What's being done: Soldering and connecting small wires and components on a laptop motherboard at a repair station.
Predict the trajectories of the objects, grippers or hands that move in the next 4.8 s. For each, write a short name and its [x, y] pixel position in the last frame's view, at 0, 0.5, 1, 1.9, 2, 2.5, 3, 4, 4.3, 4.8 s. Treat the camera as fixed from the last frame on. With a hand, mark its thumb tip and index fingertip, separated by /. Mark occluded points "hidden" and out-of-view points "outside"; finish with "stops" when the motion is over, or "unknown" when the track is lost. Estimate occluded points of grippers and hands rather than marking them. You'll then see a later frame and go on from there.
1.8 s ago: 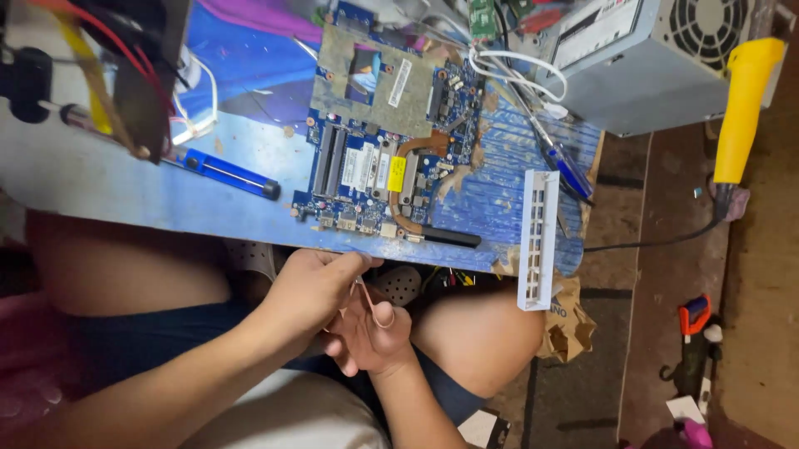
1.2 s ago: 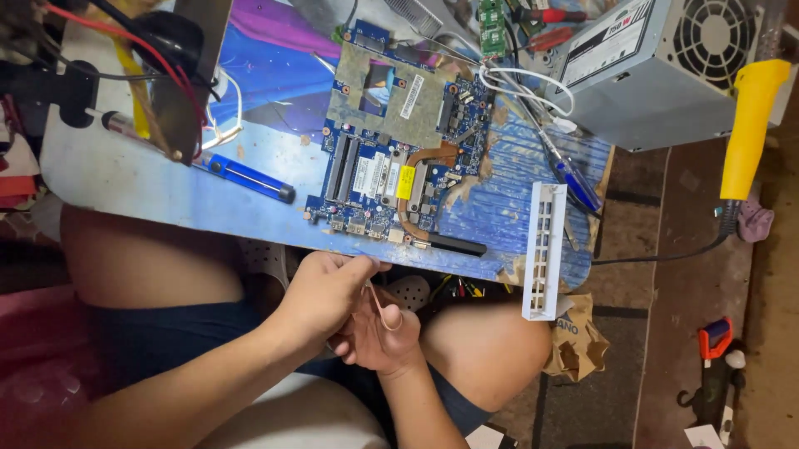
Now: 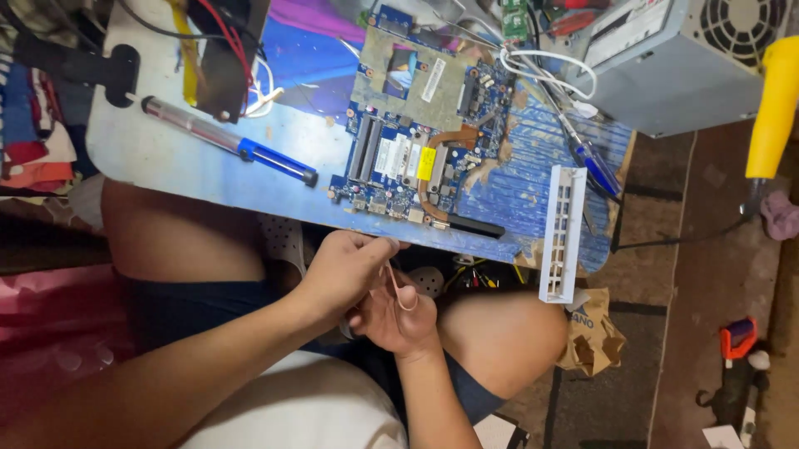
small rose-gold scissors: [393, 279] [361, 336] [359, 360] [372, 328] [396, 307] [392, 325] [383, 315] [392, 278] [396, 274] [398, 268]
small metal port connector: hidden hidden hidden hidden hidden [346, 239] [374, 224] [390, 227] [395, 221] [399, 214]
left hand: [393, 244]/[382, 271] [373, 305]/[387, 288] [378, 313]/[396, 301] [385, 296]/[405, 236] [354, 268]/[388, 233] [347, 249]/[382, 238] [368, 233]/[392, 212] [382, 231]/[400, 218] [386, 223]/[407, 206] [390, 217]/[410, 201]
right hand: [415, 291]/[366, 274] [346, 325]/[358, 335] [355, 341]/[354, 340] [356, 328]/[367, 301] [367, 327]/[378, 294] [364, 362]/[366, 334] [361, 353]/[358, 326] [380, 326]/[372, 305] [384, 321]/[376, 303] [388, 315]/[381, 299]

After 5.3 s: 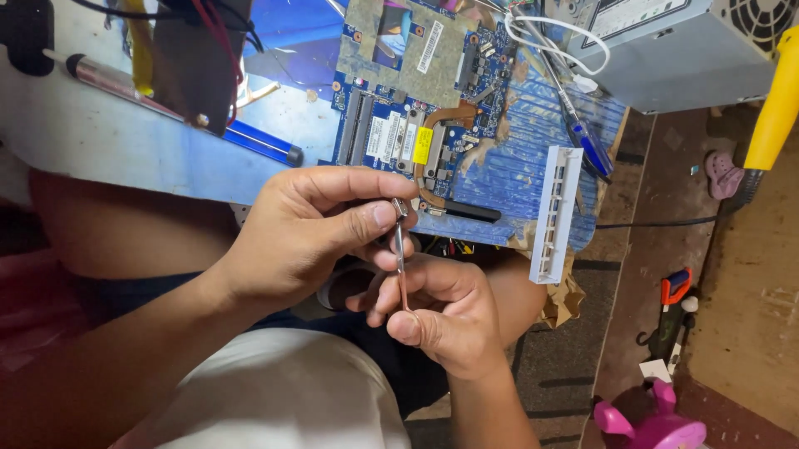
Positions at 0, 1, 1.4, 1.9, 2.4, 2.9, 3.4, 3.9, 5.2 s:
small rose-gold scissors: [402, 269] [406, 274] [409, 273] [409, 271] [410, 273] [413, 275] [411, 280] [487, 234] [486, 234]
small metal port connector: [399, 207] [404, 213] [408, 215] [408, 213] [410, 214] [410, 214] [408, 214] [410, 226] [427, 242]
left hand: [392, 212]/[412, 189] [396, 217]/[417, 200] [399, 220]/[419, 200] [399, 217]/[421, 198] [400, 217]/[421, 202] [401, 221]/[421, 201] [396, 217]/[414, 199] [403, 223]/[410, 221] [423, 237]/[427, 243]
right hand: [395, 324]/[382, 304] [395, 325]/[391, 330] [406, 325]/[392, 324] [409, 325]/[395, 324] [403, 322]/[395, 331] [408, 329]/[393, 320] [395, 335]/[384, 321] [441, 250]/[452, 226] [439, 255]/[473, 206]

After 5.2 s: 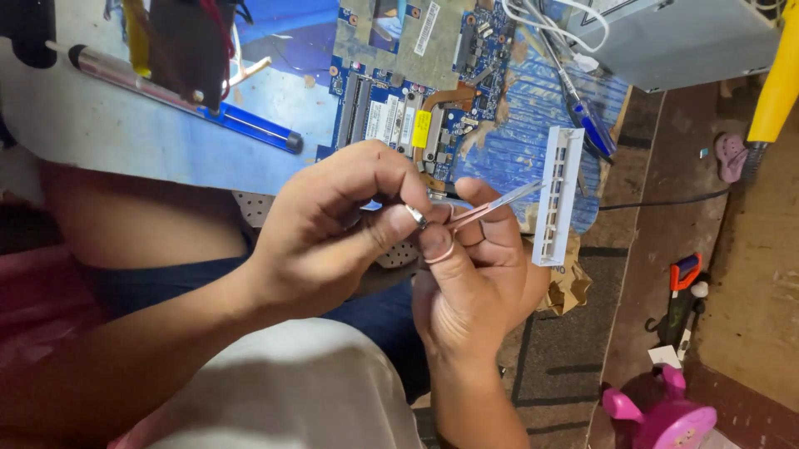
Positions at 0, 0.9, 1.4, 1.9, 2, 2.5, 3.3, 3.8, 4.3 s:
small rose-gold scissors: [479, 212] [461, 238] [452, 243] [437, 253] [438, 261] [440, 265] stops
small metal port connector: [416, 217] [440, 197] [441, 197] [443, 196] [440, 194] [444, 203] [443, 203] stops
left hand: [410, 211]/[417, 219] [428, 200]/[453, 186] [433, 202]/[446, 192] [432, 195]/[451, 184] [432, 192]/[453, 187] [436, 196]/[459, 191] [435, 197]/[460, 193] [435, 201]/[457, 199] [434, 199]/[450, 196]
right hand: [432, 233]/[467, 185] [437, 233]/[451, 239] [413, 276]/[429, 234] [419, 298]/[412, 265] [423, 317]/[411, 289] [425, 326]/[415, 302] [425, 321]/[417, 309] [419, 325]/[419, 346] [416, 322]/[418, 342]

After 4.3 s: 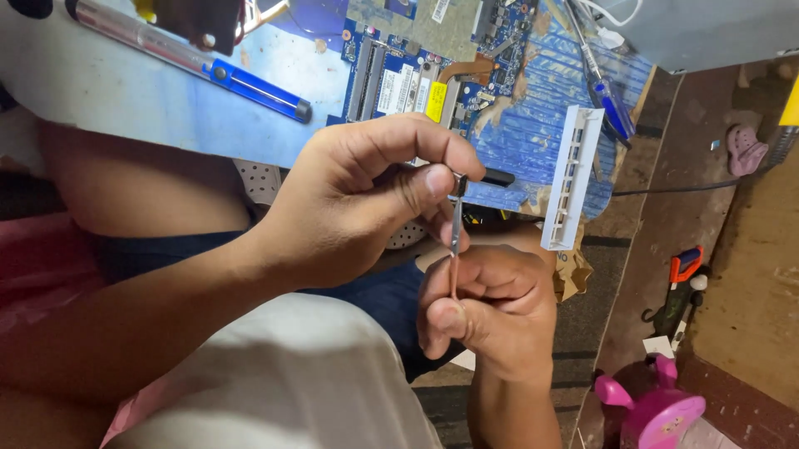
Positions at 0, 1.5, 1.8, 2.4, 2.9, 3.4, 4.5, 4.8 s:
small metal port connector: [458, 185] [462, 196] [461, 197] [455, 190] [455, 193] [455, 201] stops
left hand: [455, 179]/[471, 177] [455, 176]/[474, 194] [455, 180]/[474, 194] [452, 174]/[466, 187] [454, 175]/[468, 191] [448, 171]/[463, 199] [452, 170]/[471, 195] [442, 168]/[476, 197]
right hand: [432, 307]/[430, 327] [438, 315]/[432, 315] [439, 312]/[433, 316] [435, 307]/[432, 316] [429, 309]/[432, 325] [433, 315]/[432, 318] [432, 316]/[423, 301] [432, 313]/[425, 296]

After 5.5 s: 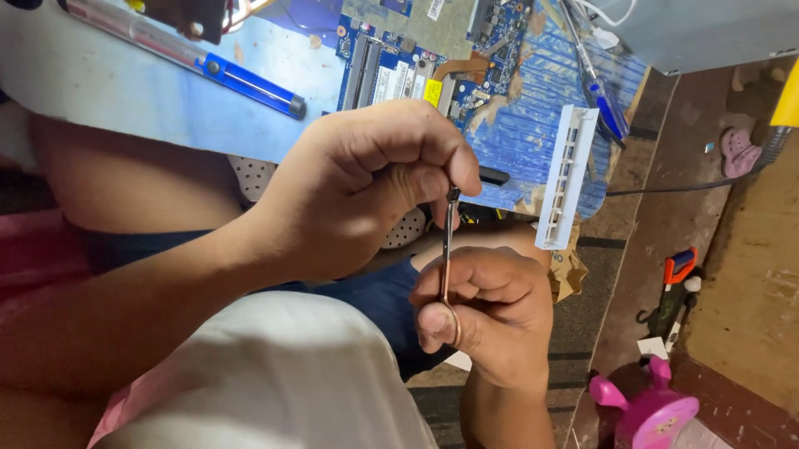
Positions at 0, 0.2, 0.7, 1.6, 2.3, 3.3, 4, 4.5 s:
small rose-gold scissors: [447, 258] [445, 253] [497, 232] [464, 220] [486, 170] [531, 153] stops
small metal port connector: [453, 193] [453, 190] [463, 179] [454, 129] [499, 77] [562, 56] [572, 54] [571, 51]
left hand: [447, 167]/[465, 188] [453, 175]/[465, 185] [449, 176]/[474, 159] [447, 128]/[467, 125] [488, 73]/[518, 73] [565, 40]/[584, 61] [575, 34]/[591, 55] [579, 25]/[590, 52]
right hand: [421, 310]/[418, 301] [416, 304]/[417, 288] [470, 222]/[519, 205] [438, 238]/[456, 221] [465, 232]/[460, 189] [503, 225]/[497, 184] [512, 222]/[506, 188] [504, 219]/[504, 184]

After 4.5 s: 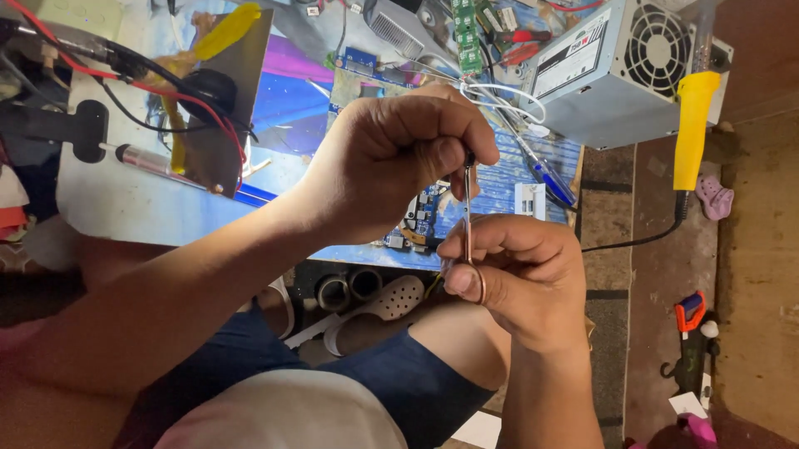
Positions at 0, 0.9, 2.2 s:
small rose-gold scissors: [468, 222] [466, 224] [534, 210]
left hand: [467, 143]/[485, 155] [472, 139]/[485, 165] [446, 127]/[461, 144]
right hand: [452, 276]/[451, 249] [444, 272]/[454, 257] [519, 235]/[529, 224]

